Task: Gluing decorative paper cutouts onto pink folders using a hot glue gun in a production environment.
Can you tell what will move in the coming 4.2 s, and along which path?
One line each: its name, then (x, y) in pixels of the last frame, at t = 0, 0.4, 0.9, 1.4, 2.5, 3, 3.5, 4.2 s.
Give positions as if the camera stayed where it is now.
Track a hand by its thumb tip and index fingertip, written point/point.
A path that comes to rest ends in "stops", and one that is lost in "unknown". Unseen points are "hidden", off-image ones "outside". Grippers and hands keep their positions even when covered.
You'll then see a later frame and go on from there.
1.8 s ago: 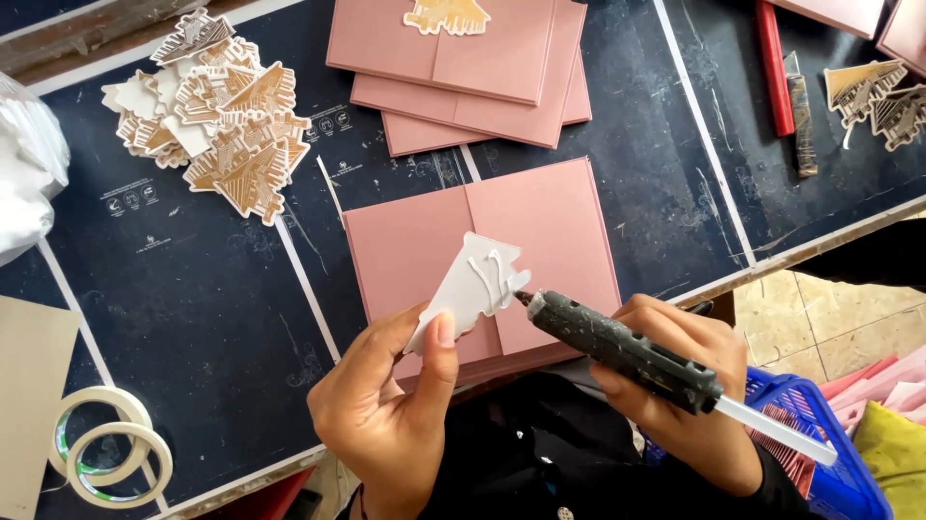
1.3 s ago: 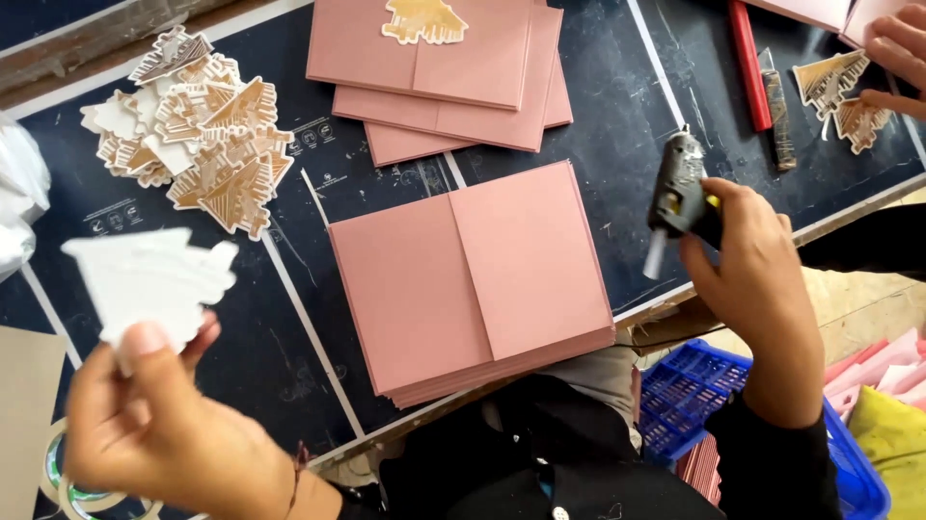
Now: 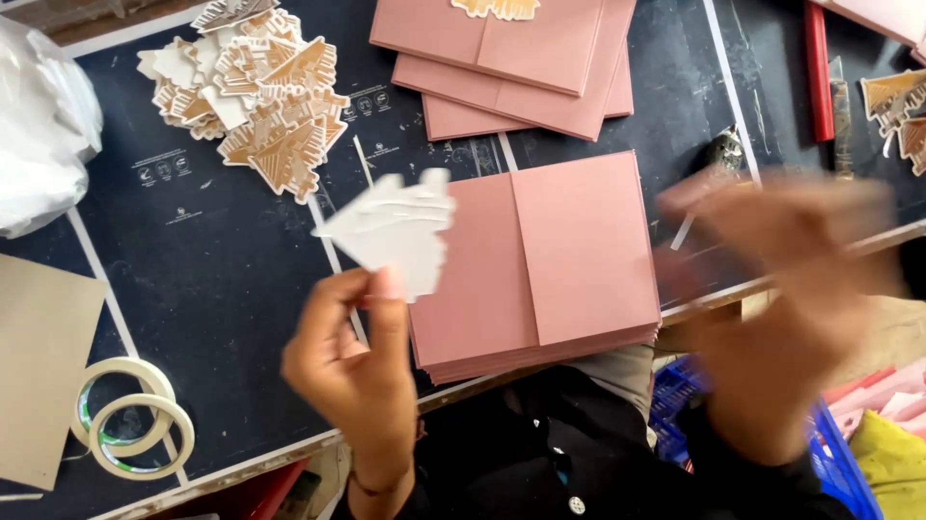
gold and white house-shaped paper cutout: (395, 231) (480, 221) (550, 239) (535, 252) (526, 268) stops
left hand: (381, 278)/(381, 281) (484, 271)/(481, 276) (486, 260)/(479, 259) (496, 267)/(488, 274) (494, 281)/(487, 298) stops
right hand: (708, 220)/(725, 180) (503, 288)/(516, 275) (603, 233)/(600, 236) (581, 243)/(582, 226) (566, 261)/(575, 259) stops

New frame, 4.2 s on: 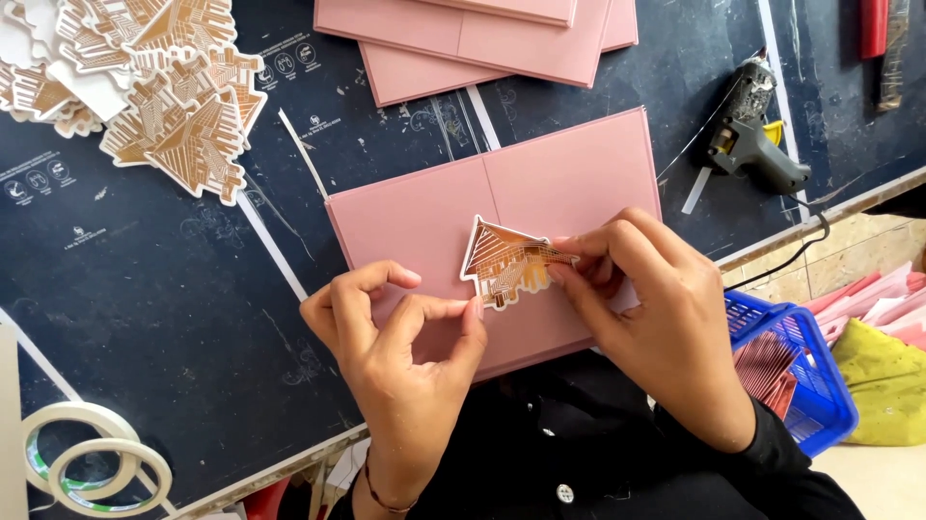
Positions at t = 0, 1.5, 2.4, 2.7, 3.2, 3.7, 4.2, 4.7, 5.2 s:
gold and white house-shaped paper cutout: (509, 261) (506, 261) hidden hidden (520, 281) (520, 281) (520, 281) (520, 281) (489, 297)
left hand: (468, 292)/(464, 318) (471, 291)/(464, 321) (684, 250)/(642, 59) (641, 226)/(579, 60) (604, 201)/(563, 51) (165, 210)/(110, 167) (528, 378)/(476, 226) (516, 374)/(470, 282) (457, 402)/(444, 372)
right hand: (558, 260)/(562, 252) (561, 258)/(531, 248) (745, 240)/(722, 202) (780, 232)/(776, 195) (620, 244)/(659, 204) (640, 232)/(665, 238) (657, 227)/(684, 203) (595, 320)/(614, 213) (597, 333)/(622, 225)

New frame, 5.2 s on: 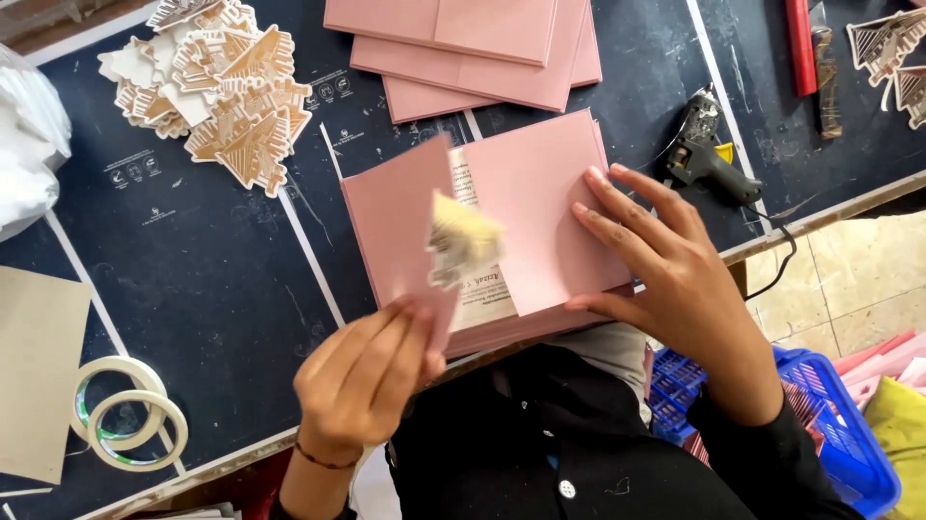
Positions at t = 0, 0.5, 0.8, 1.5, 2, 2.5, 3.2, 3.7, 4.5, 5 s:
black hot glue gun: (702, 147) (702, 147) (702, 147) (702, 147) (699, 144) (751, 141) (671, 309) (633, 305) (603, 310) (620, 292)
gold and white house-shaped paper cutout: (462, 243) (483, 227) (519, 218) outside stops
gold and white house-shaped paper cutout: (252, 153) (252, 153) (252, 153) (253, 165) (193, 142) (300, 181) (489, 230) (483, 252) (460, 239) (457, 238)
pink gatefold folder: (485, 228) (478, 221) (517, 217) outside stops
left hand: (436, 337)/(426, 311) (505, 362)/(492, 288) (348, 257)/(338, 215) (290, 176)/(240, 147) (192, 176)/(175, 124) (270, 192)/(273, 204) (465, 263)/(440, 248) (470, 282)/(449, 292) (446, 275)/(423, 287) (444, 274)/(420, 284)
right hand: (567, 306)/(579, 204) (591, 243)/(608, 203) (624, 217)/(653, 216) (803, 90)/(803, 77) (702, 188)/(737, 139) (740, 191)/(761, 150) (626, 327)/(629, 298) (588, 314)/(609, 294) (568, 320)/(594, 309) (579, 304)/(609, 294)

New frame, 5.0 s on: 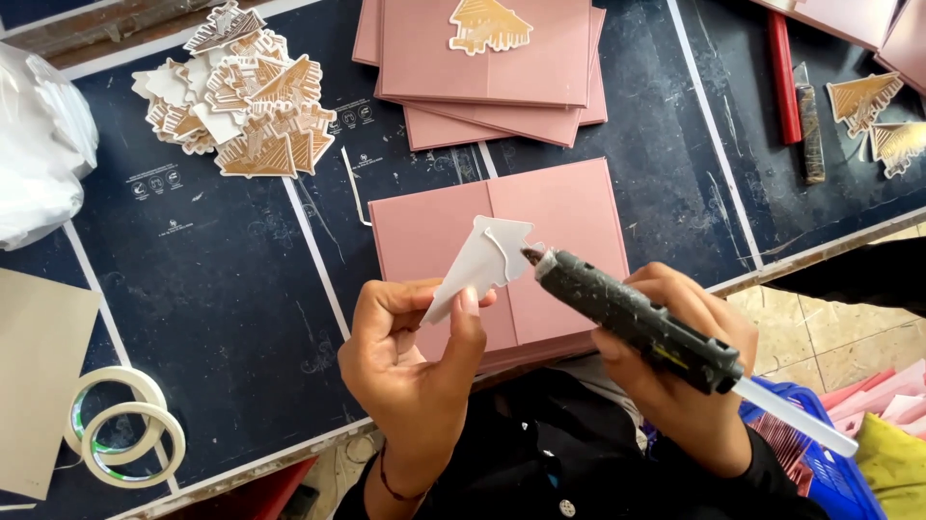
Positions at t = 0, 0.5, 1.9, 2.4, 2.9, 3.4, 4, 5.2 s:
black hot glue gun: (637, 318) (615, 320) (724, 157) (724, 157) hidden hidden hidden hidden
gold and white house-shaped paper cutout: (483, 261) (475, 260) (415, 213) (449, 204) (456, 205) (532, 197) (505, 253) (503, 258)
left hand: (470, 295)/(447, 303) (460, 296)/(437, 306) (400, 261)/(388, 252) (446, 263)/(444, 266) (487, 246)/(488, 203) (352, 263)/(353, 259) (469, 277)/(462, 279) (479, 279)/(469, 287)
right hand: (596, 328)/(621, 320) (581, 327)/(604, 319) (735, 193)/(782, 149) (464, 282)/(475, 264) (536, 221)/(545, 219) (594, 210)/(596, 199) (553, 255)/(557, 261) (539, 261)/(549, 258)

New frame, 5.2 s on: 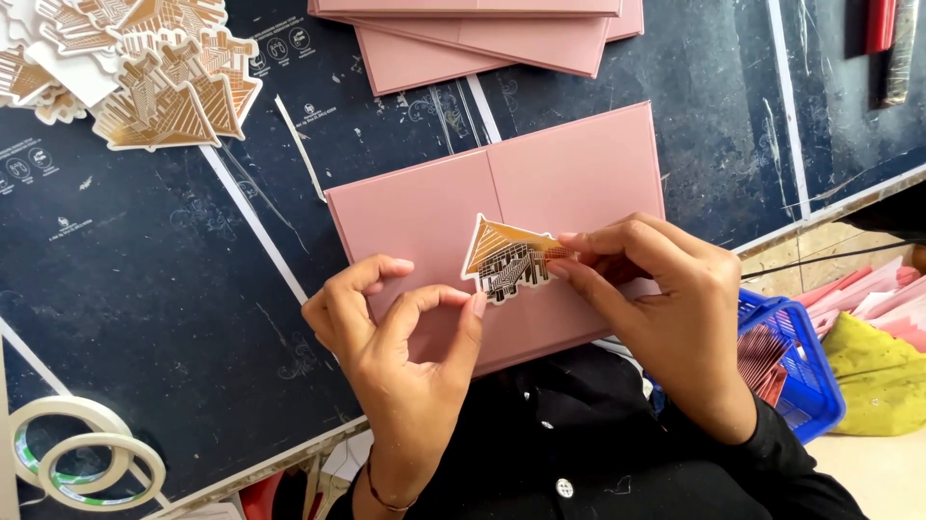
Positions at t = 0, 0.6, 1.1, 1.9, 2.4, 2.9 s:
left hand: (479, 289)/(467, 300) (477, 287)/(466, 300) (478, 281)/(466, 300) (479, 282)/(466, 303) (478, 283)/(464, 305) (509, 324)/(490, 230)
right hand: (555, 259)/(569, 256) (555, 256)/(571, 256) (554, 256)/(572, 256) (551, 254)/(541, 240) (553, 250)/(537, 236) (555, 256)/(536, 245)

